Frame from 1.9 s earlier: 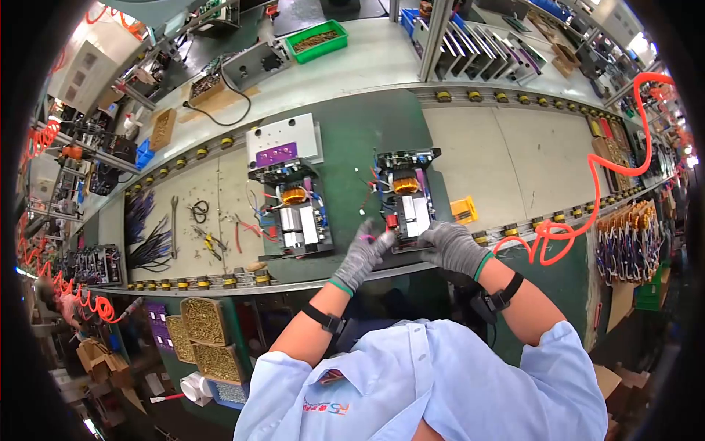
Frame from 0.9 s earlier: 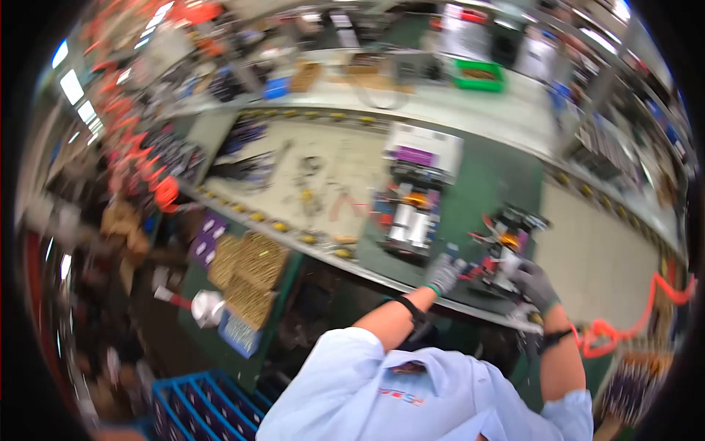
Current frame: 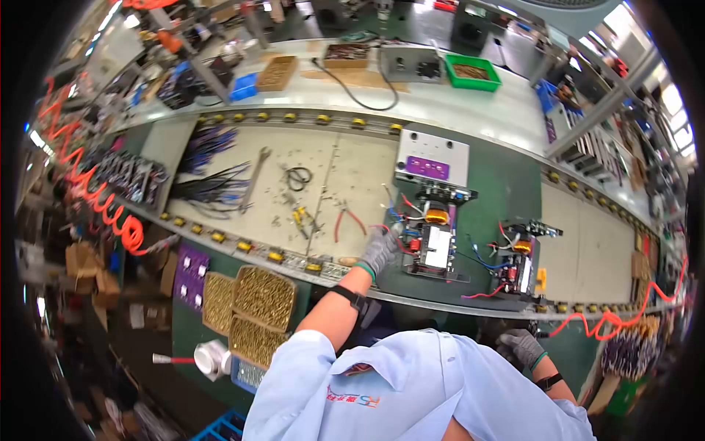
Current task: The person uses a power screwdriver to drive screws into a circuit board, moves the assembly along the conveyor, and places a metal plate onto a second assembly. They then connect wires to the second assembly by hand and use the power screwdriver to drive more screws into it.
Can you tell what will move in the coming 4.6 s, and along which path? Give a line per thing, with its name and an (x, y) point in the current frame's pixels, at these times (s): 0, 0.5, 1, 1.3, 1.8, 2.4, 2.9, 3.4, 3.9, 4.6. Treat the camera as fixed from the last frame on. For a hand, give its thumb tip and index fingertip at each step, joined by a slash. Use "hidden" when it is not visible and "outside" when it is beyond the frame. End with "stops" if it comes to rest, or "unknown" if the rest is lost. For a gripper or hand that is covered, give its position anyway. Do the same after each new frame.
circuit assembly with copper coil: (435, 229) (433, 230) (436, 228) (444, 226) (449, 229) (458, 230) (467, 223) (435, 267) stops
metal plate with purple board: (433, 158) (433, 158) (433, 158) (439, 165) (448, 171) (417, 201) (430, 217) (433, 214) (445, 203) (446, 232)
left hand: (400, 223)/(395, 229) (404, 206)/(402, 208) (369, 205)/(354, 199) (429, 149)/(425, 131) (440, 168)/(434, 159) (405, 182)/(412, 187) (421, 202)/(421, 210) (424, 199)/(422, 207) (440, 212)/(434, 215) (431, 235)/(427, 235)
right hand: (503, 335)/(499, 341) (434, 268)/(442, 265) (433, 267)/(439, 265) (438, 261)/(442, 255) (441, 261)/(446, 259) (464, 256)/(457, 249) (467, 268)/(457, 256) (478, 251)/(457, 251) (466, 250)/(470, 250) (483, 264)/(492, 254)

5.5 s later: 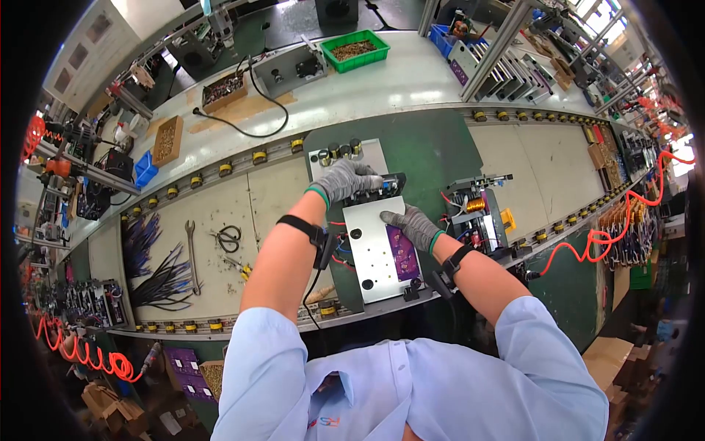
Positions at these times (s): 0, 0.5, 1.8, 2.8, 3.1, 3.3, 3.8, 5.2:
left hand: (382, 184)/(375, 181) (376, 193)/(375, 191) (373, 302)/(367, 276) (337, 250)/(345, 252) (339, 255)/(344, 257) (339, 257)/(346, 262) (343, 275)/(344, 269) (354, 287)/(357, 285)
right hand: (384, 213)/(383, 211) (404, 242)/(408, 232) (414, 259)/(419, 250) (348, 263)/(353, 253) (349, 261)/(351, 250) (351, 254)/(353, 246) (324, 257)/(332, 250) (352, 281)/(368, 275)

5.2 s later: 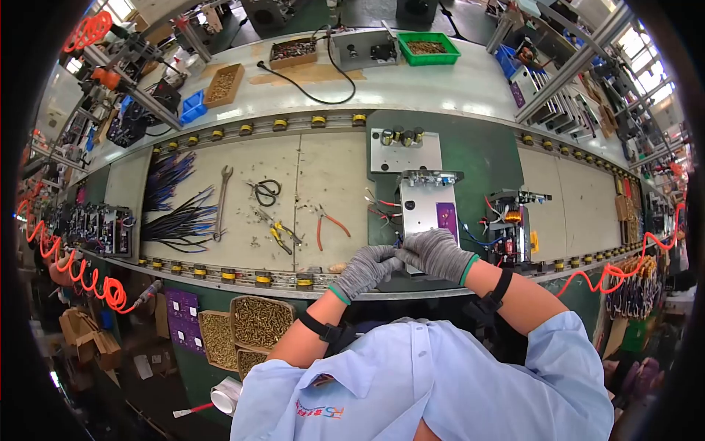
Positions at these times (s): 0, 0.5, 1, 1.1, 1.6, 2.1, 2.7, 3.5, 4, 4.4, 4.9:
left hand: (400, 259)/(401, 259) (404, 262)/(405, 256) (405, 261)/(406, 257) (406, 260)/(406, 252) (412, 240)/(397, 244) (370, 200)/(376, 203) (398, 206)/(400, 203) (399, 206)/(399, 210) (403, 205)/(402, 210) (404, 203)/(399, 209) (405, 205)/(402, 205)
right hand: (401, 252)/(414, 251) (425, 265)/(426, 244) (426, 266)/(425, 244) (427, 266)/(426, 244) (429, 255)/(439, 252) (452, 251)/(457, 242) (394, 200)/(410, 197) (419, 216)/(427, 207) (413, 223)/(423, 203) stops

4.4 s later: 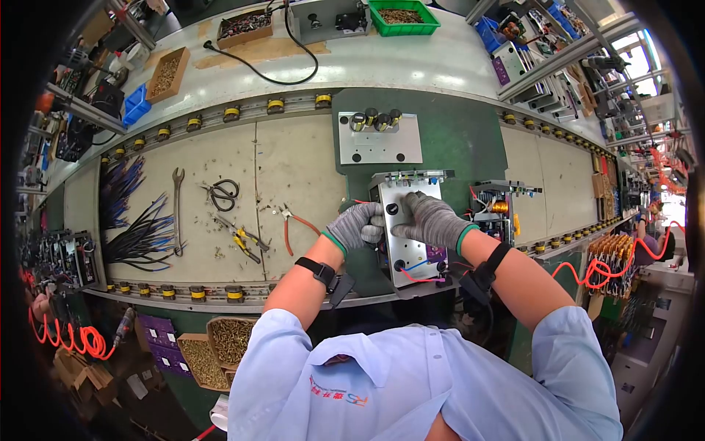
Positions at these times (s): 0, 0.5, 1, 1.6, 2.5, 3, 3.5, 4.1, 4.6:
left hand: (384, 206)/(379, 213) (387, 210)/(383, 208) (389, 214)/(386, 213) (355, 199)/(361, 205) (380, 213)/(384, 215) (403, 202)/(390, 216) (404, 203)/(388, 214) (403, 209)/(381, 214) (345, 205)/(342, 213)
right hand: (397, 233)/(408, 204) (397, 233)/(410, 205) (400, 232)/(411, 208) (405, 200)/(414, 215) (399, 265)/(401, 262) (394, 267)/(401, 259) (396, 268)/(398, 257) (406, 217)/(406, 198) (407, 211)/(407, 212)

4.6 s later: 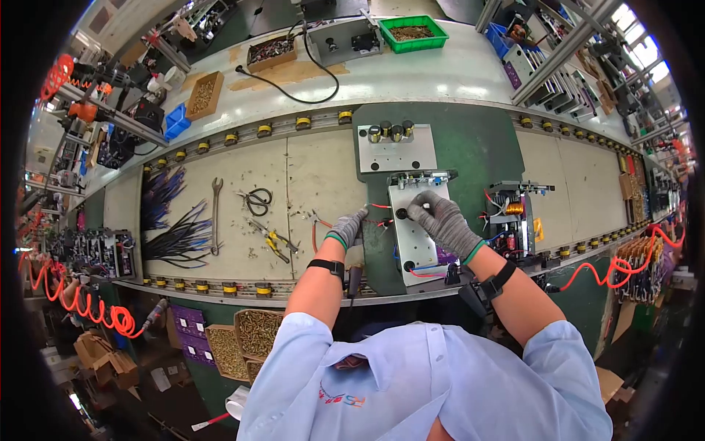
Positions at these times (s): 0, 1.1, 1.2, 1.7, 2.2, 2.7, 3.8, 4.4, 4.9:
left hand: (365, 210)/(364, 218) (394, 218)/(393, 215) (393, 219)/(394, 216) (398, 223)/(397, 221) (402, 217)/(397, 213) (402, 204)/(400, 212) (400, 206)/(399, 216) (406, 212)/(395, 220) (409, 206)/(396, 219)
right hand: (411, 208)/(414, 210) (408, 239)/(418, 236) unknown

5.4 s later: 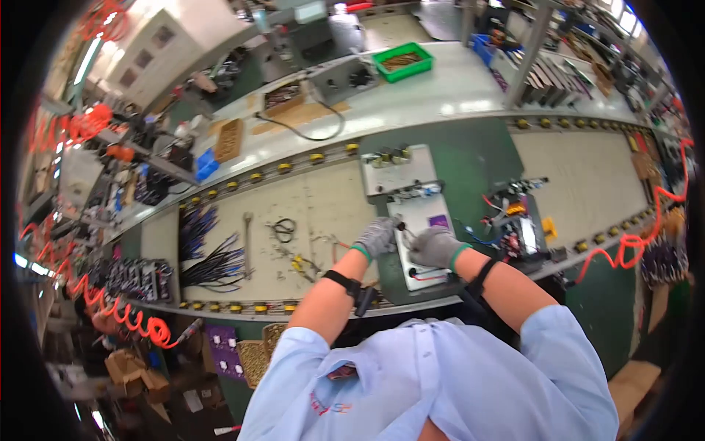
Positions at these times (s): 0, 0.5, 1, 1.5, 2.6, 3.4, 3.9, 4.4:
left hand: (400, 215)/(401, 230) (406, 216)/(397, 226) (411, 227)/(390, 238) (399, 221)/(388, 229) (401, 238)/(395, 238) (395, 261)/(393, 274) (378, 193)/(378, 189) (378, 164)/(381, 159)
right hand: (413, 255)/(423, 253) (412, 255)/(422, 253) (407, 259)/(419, 255) (435, 296)/(421, 277) (442, 218)/(448, 218) (449, 241)/(448, 235) (474, 249)/(473, 238) (567, 271)/(569, 264)

